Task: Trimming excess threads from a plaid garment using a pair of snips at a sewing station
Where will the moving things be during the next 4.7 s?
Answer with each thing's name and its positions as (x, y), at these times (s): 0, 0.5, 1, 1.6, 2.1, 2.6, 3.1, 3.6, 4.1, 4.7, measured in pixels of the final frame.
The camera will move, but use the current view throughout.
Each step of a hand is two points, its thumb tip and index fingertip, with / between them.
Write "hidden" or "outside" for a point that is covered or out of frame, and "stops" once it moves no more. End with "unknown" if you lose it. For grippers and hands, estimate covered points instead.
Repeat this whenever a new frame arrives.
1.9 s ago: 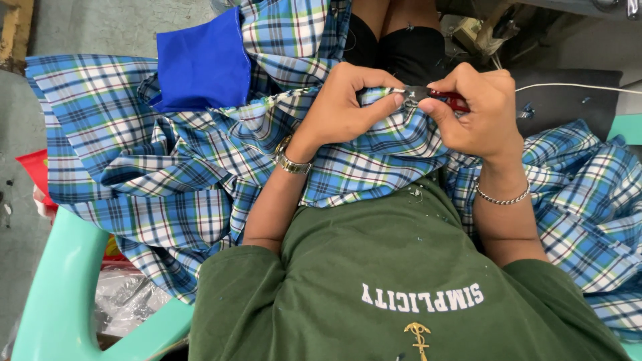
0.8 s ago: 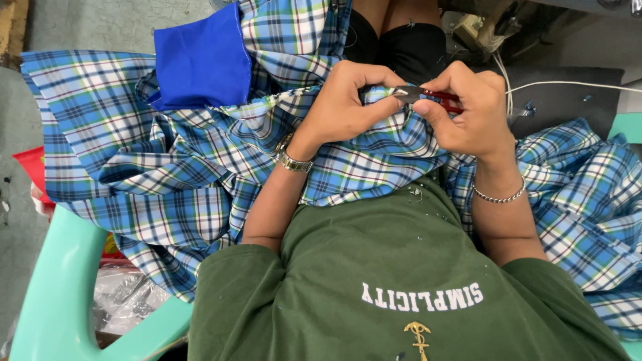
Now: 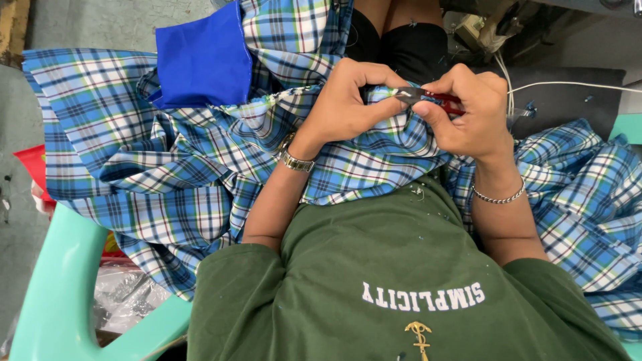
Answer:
left hand: (406, 97)/(416, 96) (406, 100)/(416, 99) (404, 103)/(402, 101) (409, 103)/(402, 107) (407, 108)/(395, 112) (407, 106)/(395, 109) (405, 108)/(396, 111) (406, 107)/(394, 109) stops

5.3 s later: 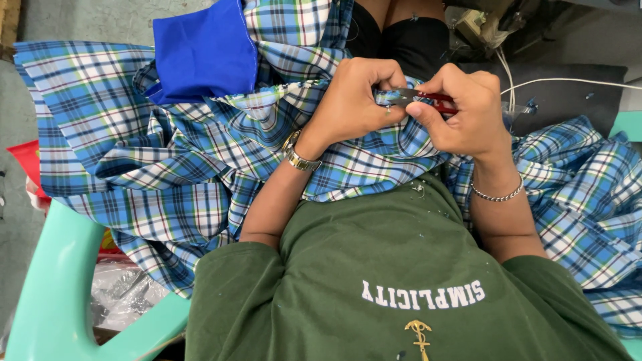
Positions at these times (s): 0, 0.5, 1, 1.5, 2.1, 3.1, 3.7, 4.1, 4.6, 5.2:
red-handled thread snips: (424, 99) (423, 102) (422, 102) (426, 102) (431, 108) (483, 79) (450, 94) (451, 93) (445, 96) (444, 98)
left hand: (404, 107)/(397, 101) (408, 109)/(415, 69) (410, 111)/(412, 70) (408, 112)/(411, 67) (395, 110)/(397, 76) (423, 100)/(423, 98) (422, 107)/(427, 101) (421, 106)/(427, 99) (422, 109)/(414, 112) (423, 110)/(410, 114)
right hand: (408, 107)/(427, 96) (407, 109)/(426, 99) (403, 109)/(424, 96) (406, 106)/(426, 99) (432, 101)/(423, 101) (459, 97)/(478, 59) (427, 105)/(444, 81) (430, 102)/(447, 86) (424, 107)/(441, 88) (421, 109)/(439, 89)

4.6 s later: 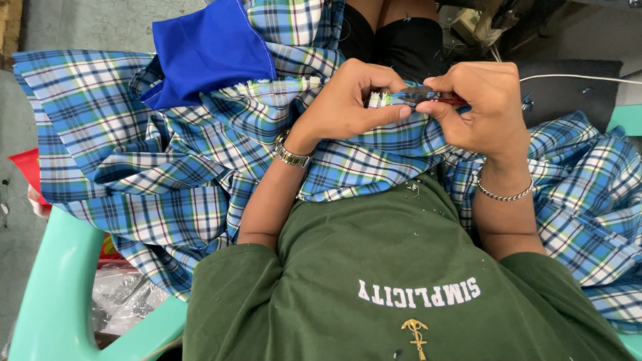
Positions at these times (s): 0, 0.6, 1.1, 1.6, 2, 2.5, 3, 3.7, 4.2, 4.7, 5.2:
left hand: (413, 109)/(406, 113) (414, 110)/(402, 115) (414, 108)/(400, 113) (414, 110)/(399, 115) (416, 109)/(395, 111) (408, 111)/(398, 110) (408, 111)/(402, 109) (406, 110)/(399, 102) (400, 105)/(400, 89) (404, 109)/(401, 101) (407, 111)/(402, 98)

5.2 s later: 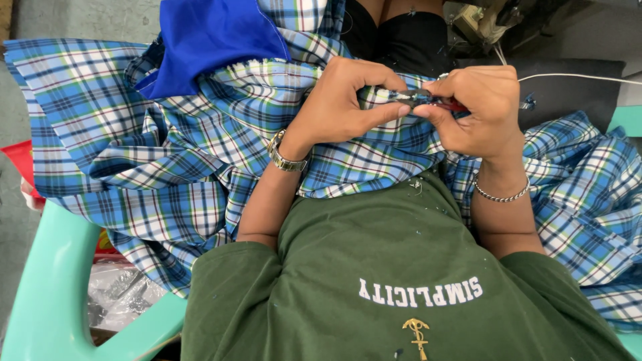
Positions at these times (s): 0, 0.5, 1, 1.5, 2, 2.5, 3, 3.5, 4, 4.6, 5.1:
red-handled thread snips: (437, 99) (441, 98) (434, 100) (434, 100) (442, 89) (557, 69) (457, 97) (500, 112) (512, 126) (516, 114) (527, 104)
left hand: (412, 109)/(407, 95) (412, 106)/(401, 103) (416, 112)/(406, 106) (415, 111)/(407, 107) (413, 113)/(403, 109) (396, 105)/(412, 88) (394, 66)/(377, 74) (442, 90)/(428, 74) (446, 80)/(432, 82) (455, 81)/(459, 76) (400, 68)/(428, 70)
right hand: (414, 113)/(431, 93) (417, 110)/(434, 91) (413, 111)/(431, 97) (411, 114)/(429, 93) (422, 104)/(433, 80) (553, 77)/(513, 65) (419, 95)/(436, 96) (443, 96)/(464, 93) (466, 91)/(478, 90) (477, 80)/(488, 73) (483, 66)/(519, 48)

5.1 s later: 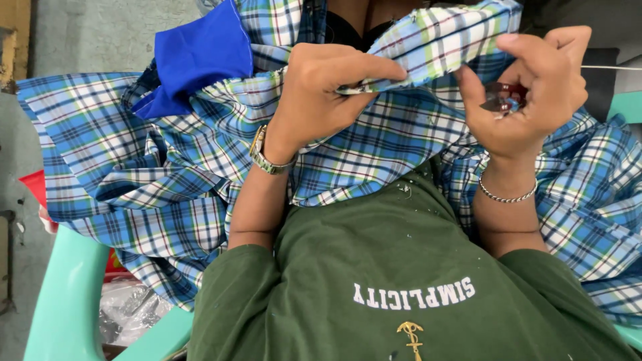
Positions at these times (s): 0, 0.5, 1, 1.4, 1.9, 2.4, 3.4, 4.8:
red-handled thread snips: (504, 100) (519, 100) (485, 92) (474, 80) (482, 98) (488, 116) (460, 102) (453, 100)
left hand: (376, 75)/(401, 75) (404, 80)/(387, 68) (413, 90)/(359, 92) (431, 89)/(350, 102) (406, 60)/(357, 79) (420, 66)/(422, 65) (421, 83)/(398, 86) (425, 95)/(400, 85)
right hand: (457, 67)/(490, 47) (508, 126)/(522, 74) (481, 122)/(497, 65) (472, 103)/(475, 62) (440, 82)/(461, 67) (451, 114)/(473, 78) (446, 116)/(470, 98) (440, 110)/(463, 96)

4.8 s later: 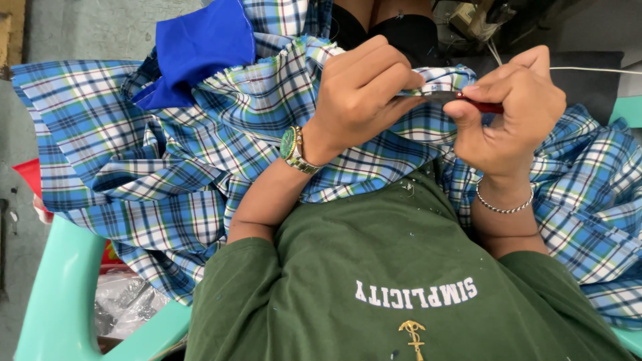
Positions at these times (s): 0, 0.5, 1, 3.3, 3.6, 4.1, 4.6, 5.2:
blue plaid garment with blue pocket: (251, 135) (249, 135) (248, 135) (207, 155) (206, 139) (228, 125) (232, 126) (238, 129)
red-handled thread snips: (462, 99) (461, 101) (459, 100) (482, 93) (461, 113) (468, 87) (464, 89) (445, 95)
left hand: (438, 94)/(411, 82) (423, 93)/(405, 87) (412, 80)/(400, 91) (376, 63)/(371, 77) (400, 76)/(381, 81) (399, 72)/(389, 94) (394, 66)/(385, 89) (403, 75)/(384, 90)
right hand: (450, 109)/(472, 96) (447, 118)/(472, 95) (444, 115)/(467, 97) (459, 73)/(465, 71) (434, 108)/(444, 92) (469, 107)/(462, 85) (455, 105)/(466, 80) (433, 110)/(449, 88)

